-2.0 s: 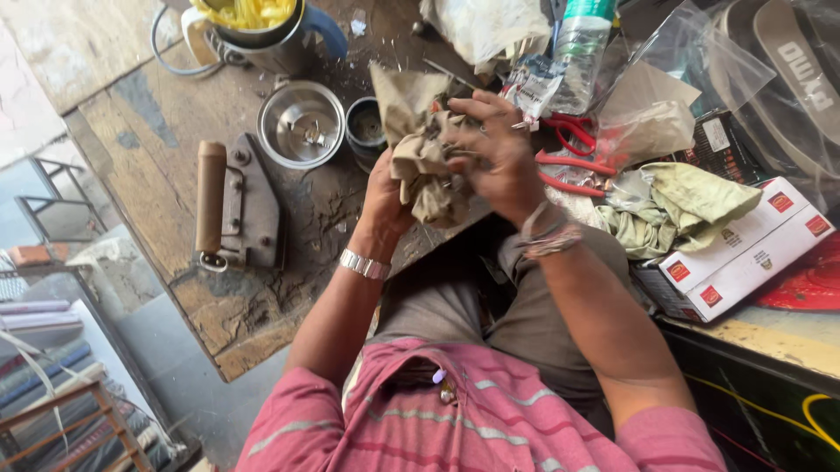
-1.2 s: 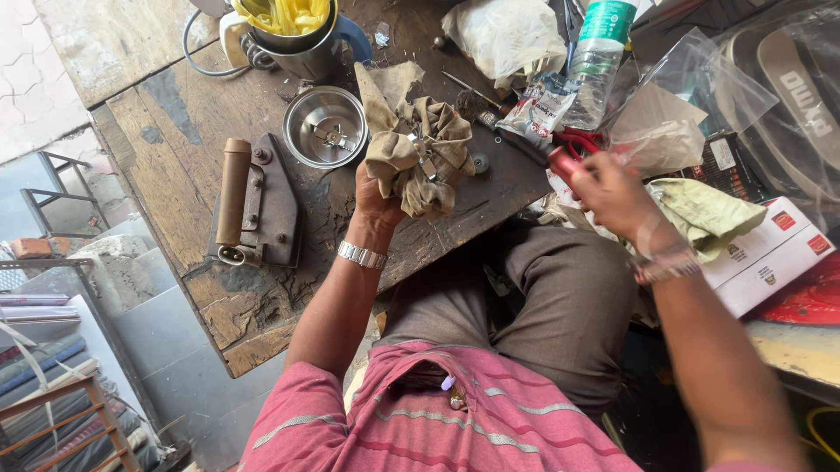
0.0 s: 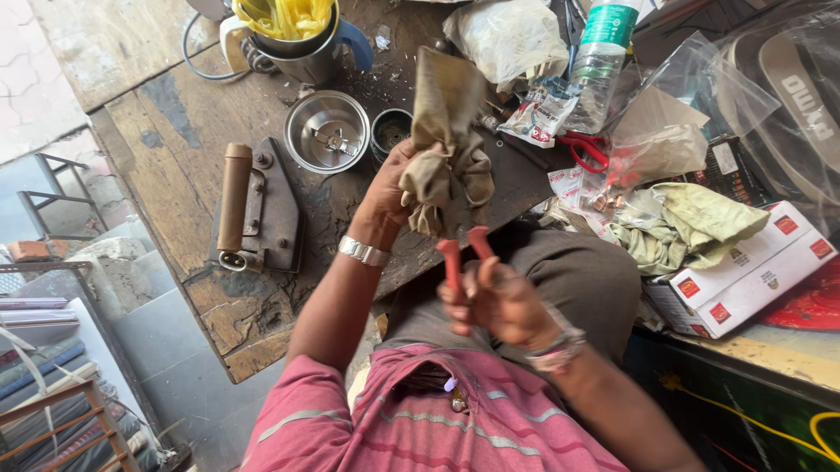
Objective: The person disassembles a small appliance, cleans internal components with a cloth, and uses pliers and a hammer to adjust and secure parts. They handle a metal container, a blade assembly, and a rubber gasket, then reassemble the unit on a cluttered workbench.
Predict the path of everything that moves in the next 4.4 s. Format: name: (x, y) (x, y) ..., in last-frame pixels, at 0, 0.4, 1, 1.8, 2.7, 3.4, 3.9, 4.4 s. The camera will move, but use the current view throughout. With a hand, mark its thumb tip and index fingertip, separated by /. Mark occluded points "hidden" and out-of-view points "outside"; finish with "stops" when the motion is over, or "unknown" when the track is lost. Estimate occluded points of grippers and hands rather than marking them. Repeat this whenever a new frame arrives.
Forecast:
beige cloth rag: (446, 151) (445, 145) (450, 144) (453, 153) (458, 163) (467, 168) stops
red-handled pliers: (462, 246) (463, 244) (452, 237) (465, 250) (459, 250) (469, 264) (464, 253) (469, 260)
left hand: (430, 147)/(439, 140) (415, 142)/(427, 136) (426, 158)/(434, 142) (433, 155)/(449, 151) (433, 165)/(441, 153) (454, 166)/(464, 155) (450, 155)/(459, 138) (449, 160)/(462, 156)
right hand: (499, 257)/(475, 285) (489, 275)/(432, 270) (480, 263)/(427, 273) (494, 266)/(470, 305) (488, 263)/(468, 313) (498, 278)/(481, 329) (492, 271)/(456, 300) (495, 273)/(479, 323)

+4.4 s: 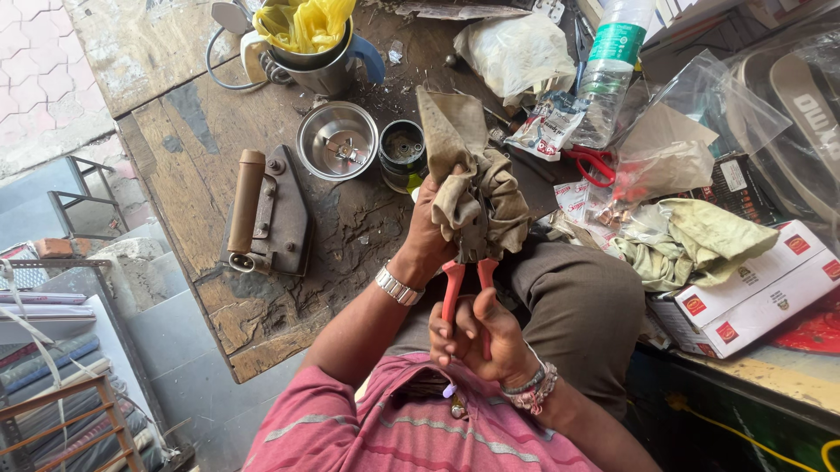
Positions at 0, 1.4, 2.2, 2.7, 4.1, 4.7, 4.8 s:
beige cloth rag: (470, 177) (407, 219) (380, 214) (405, 235) stops
red-handled pliers: (470, 271) (593, 194) (585, 198) (585, 198) (544, 143) (478, 188) (478, 186)
small metal blade assembly with shaft: hidden hidden (462, 187) (468, 176) (436, 133) (442, 124) (445, 128)
left hand: (454, 172)/(466, 169) (376, 212)/(390, 197) (368, 222)/(366, 204) (467, 213)/(447, 175) (427, 124)/(429, 127) (431, 117)/(433, 116) (435, 120)/(437, 118)
right hand: (495, 285)/(478, 335) (498, 208)/(497, 188) (483, 191)/(483, 181) (493, 174)/(495, 170) (542, 164)/(539, 173) (477, 206)/(461, 205) (481, 203)/(465, 202)

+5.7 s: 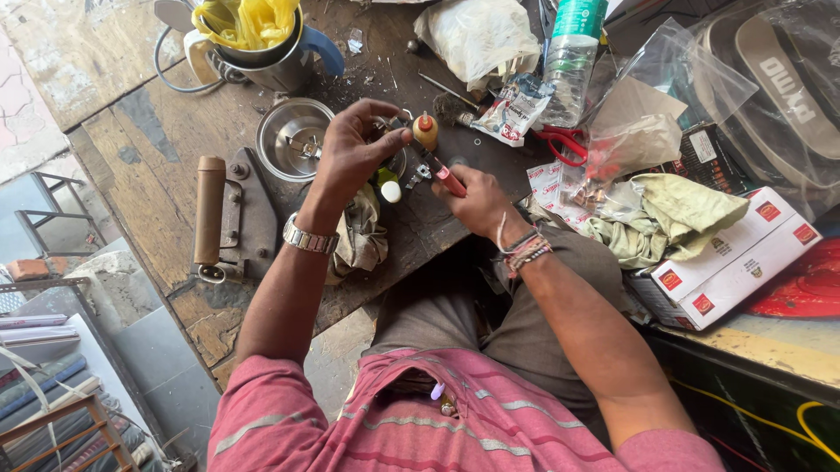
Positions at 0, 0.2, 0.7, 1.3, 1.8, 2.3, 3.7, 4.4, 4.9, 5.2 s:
beige cloth rag: (357, 236) (357, 236) (357, 236) (357, 236) (342, 220) (356, 141) (346, 136) (307, 255) stops
red-handled pliers: (444, 173) (457, 168) (458, 186) (449, 159) (464, 160) (435, 189) (441, 189) (474, 190) (524, 170) (526, 166)
small metal blade assembly with shaft: (396, 125) (407, 123) (400, 160) (405, 92) (422, 93) hidden hidden (416, 139) (400, 115) (397, 116)
left hand: (410, 135)/(401, 114) (420, 140)/(414, 113) (409, 139)/(397, 139) (386, 95)/(391, 100) (378, 254)/(357, 216) (368, 146)/(366, 121) (344, 143)/(351, 133) (424, 185)/(420, 141) (375, 110)/(385, 106) (398, 122)/(394, 110)
right hand: (435, 187)/(452, 190) (451, 180)/(465, 172) (460, 209)/(453, 207) (467, 174)/(464, 193) (461, 173)/(455, 190) (430, 212)/(428, 211) (445, 228)/(432, 213) (477, 216)/(467, 211) (532, 201)/(529, 158) (528, 186)/(541, 156)

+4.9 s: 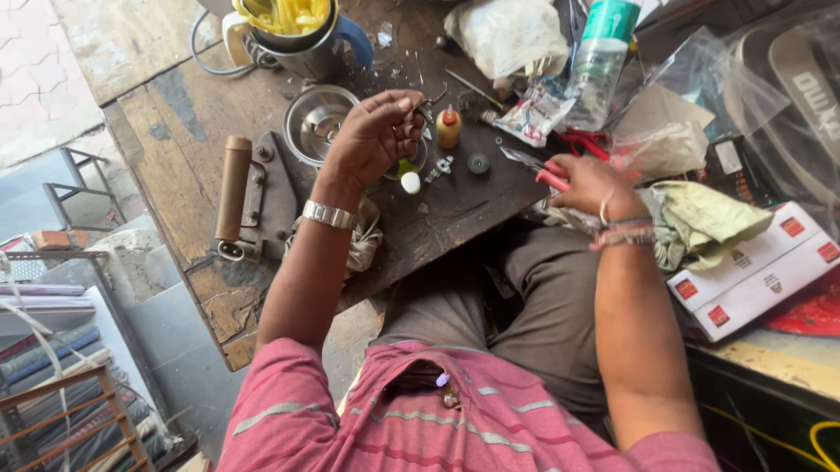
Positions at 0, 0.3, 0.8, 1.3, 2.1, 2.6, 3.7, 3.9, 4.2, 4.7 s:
small metal blade assembly with shaft: (427, 108) (424, 109) (347, 154) (334, 167) (386, 158) (450, 118) hidden hidden hidden hidden
steel mixer jar with black base and green handle: (409, 155) (409, 155) (409, 155) (363, 142) (422, 229) (452, 195) (484, 193) (481, 195) (456, 166) (428, 197)
left hand: (404, 102)/(412, 99) (424, 115)/(421, 103) (354, 156)/(349, 156) (326, 176)/(326, 164) (378, 161)/(377, 154) (435, 128)/(433, 109) (488, 202)/(481, 202) (490, 207)/(488, 205) (457, 171)/(472, 160) (432, 216)/(439, 196)
right hand: (550, 204)/(550, 161) (547, 189)/(562, 160) (418, 165)/(416, 130) (436, 144)/(438, 120) (488, 226)/(486, 217) (516, 170)/(481, 175) (526, 164)/(495, 160) (524, 161)/(494, 166) (515, 171)/(496, 154) (418, 246)/(457, 165)

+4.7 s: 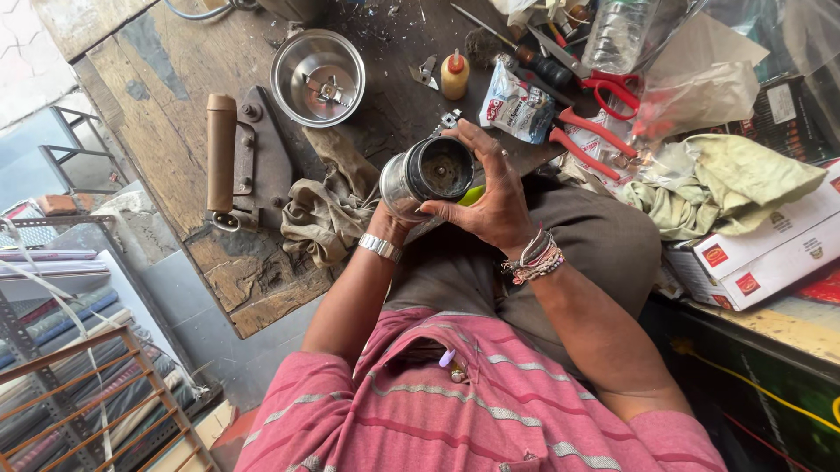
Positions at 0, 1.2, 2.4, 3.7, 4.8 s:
steel mixer jar with black base and green handle: (428, 177) (455, 182) (417, 170) (428, 163) (430, 161)
left hand: (438, 175)/(445, 153) (391, 125)/(391, 121) (372, 198)/(351, 177) (445, 190)/(432, 164) (442, 192)/(432, 154)
right hand: (422, 213)/(464, 121) (444, 211)/(466, 129) (479, 185)/(471, 144) (483, 196)/(483, 170) (484, 196)/(483, 169)

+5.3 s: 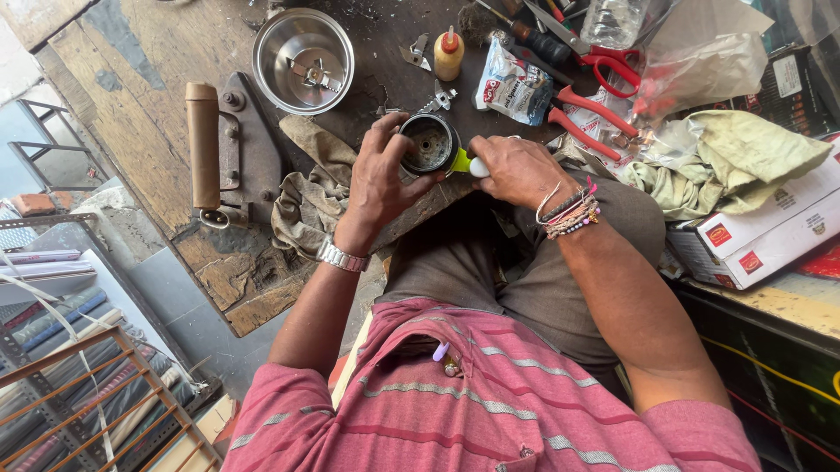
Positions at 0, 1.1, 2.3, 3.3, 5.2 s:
steel mixer jar with black base and green handle: (425, 146) outside (428, 163) (498, 110) (498, 110)
printed plastic packet: (514, 84) (514, 84) (604, 14) (560, 30) (557, 28)
left hand: (440, 177)/(414, 143) outside (447, 188)/(386, 136) (380, 171)/(376, 170) outside/(334, 4)
right hand: (482, 179)/(482, 152) (509, 90)/(573, 23) (620, 20)/outside (611, 23)/outside (574, 55)/(575, 34)

